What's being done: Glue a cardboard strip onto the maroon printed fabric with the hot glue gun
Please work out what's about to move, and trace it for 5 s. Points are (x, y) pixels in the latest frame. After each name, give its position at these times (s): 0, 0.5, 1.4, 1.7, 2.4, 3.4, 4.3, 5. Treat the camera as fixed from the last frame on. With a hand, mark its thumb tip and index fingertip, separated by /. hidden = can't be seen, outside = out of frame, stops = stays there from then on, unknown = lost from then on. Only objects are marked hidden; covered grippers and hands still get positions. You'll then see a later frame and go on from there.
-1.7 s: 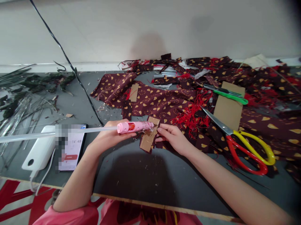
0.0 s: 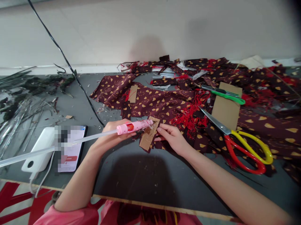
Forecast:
cardboard strip with one fabric-covered side: (150, 134) (149, 134) (159, 121) (161, 120) (160, 121) (153, 129) (159, 122) (155, 127)
left hand: (135, 131)/(131, 130) (135, 132)/(127, 133) (132, 132)/(124, 133) (133, 132)/(125, 133) (135, 135)/(127, 136) (133, 130)/(127, 131) (133, 135)/(129, 135) (132, 132)/(128, 131)
right hand: (156, 129)/(149, 128) (156, 128)/(149, 127) (166, 120)/(162, 119) (168, 119)/(164, 119) (166, 120)/(162, 119) (160, 125)/(154, 124) (166, 120)/(163, 120) (163, 123)/(157, 122)

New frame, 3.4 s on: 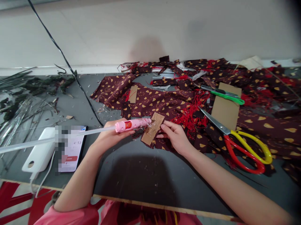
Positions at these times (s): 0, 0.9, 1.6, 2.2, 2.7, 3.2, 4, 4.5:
cardboard strip with one fabric-covered side: (153, 129) (159, 122) (155, 127) (154, 127) (152, 130) (151, 131) (154, 128) (159, 122)
right hand: (160, 125)/(154, 124) (166, 120)/(162, 120) (162, 123)/(157, 122) (162, 123)/(156, 122) (159, 126)/(152, 124) (158, 127)/(151, 126) (162, 123)/(156, 122) (166, 120)/(163, 119)

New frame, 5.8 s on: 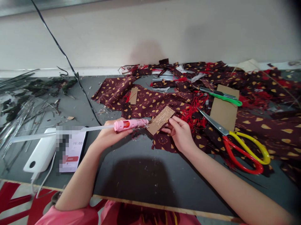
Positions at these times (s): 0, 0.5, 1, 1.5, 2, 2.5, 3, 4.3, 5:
pink hot glue gun: (130, 124) (128, 123) (122, 100) (129, 106) stops
cardboard strip with one fabric-covered side: (161, 121) (167, 114) (183, 112) (175, 117) (170, 120) (174, 130) (173, 138) (168, 128) (164, 134)
left hand: (131, 129)/(127, 128) (130, 128)/(127, 129) (122, 108)/(122, 104) (122, 109)/(126, 102) (141, 111)/(141, 112) (158, 143)/(158, 145) (155, 144)/(159, 147) (156, 138)/(155, 141) (158, 142)/(156, 144)
right hand: (168, 119)/(166, 119) (175, 114)/(175, 115) (192, 110)/(193, 107) (183, 114)/(186, 112) (179, 113)/(182, 113) (181, 132)/(183, 134) (180, 142)/(179, 142) (184, 119)/(182, 122) (170, 119)/(171, 122)

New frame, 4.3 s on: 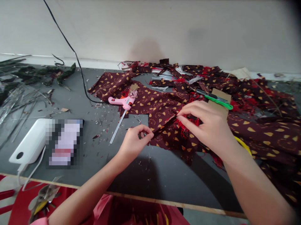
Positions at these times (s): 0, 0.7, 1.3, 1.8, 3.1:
cardboard strip with one fabric-covered side: (165, 125) (160, 130) (157, 128) (156, 128) (154, 123)
left hand: (152, 135)/(151, 137) (154, 138)/(152, 140) (153, 137)/(151, 138) (151, 137)/(150, 137) (163, 149)/(160, 129)
right hand: (180, 116)/(179, 119) (167, 115)/(168, 119) (164, 110)/(164, 115) (157, 111)/(158, 114) (151, 113)/(153, 115)

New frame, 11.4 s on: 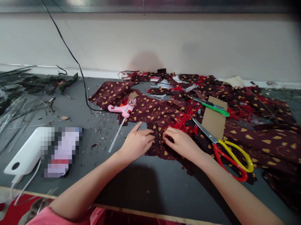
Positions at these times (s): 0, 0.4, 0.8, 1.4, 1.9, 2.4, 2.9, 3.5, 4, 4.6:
pink hot glue gun: (124, 109) (124, 109) (124, 109) (124, 109) (124, 109) (124, 109) (124, 109) (124, 109) (128, 108) (111, 105)
left hand: (153, 139)/(155, 139) (156, 144)/(154, 140) (156, 144)/(157, 133) (157, 160)/(156, 145) (166, 173)/(160, 152) (167, 175)/(160, 153) (167, 175)/(160, 152) (148, 137)/(146, 131) (131, 110)/(126, 107) (111, 107)/(111, 103)
right hand: (166, 135)/(165, 139) (221, 72)/(213, 75) (179, 106)/(175, 98) (159, 128)/(154, 126) (139, 123)/(139, 109) (139, 122)/(138, 108) (143, 114)/(144, 98) (145, 125)/(145, 111) (145, 125)/(146, 111) (150, 133)/(149, 120)

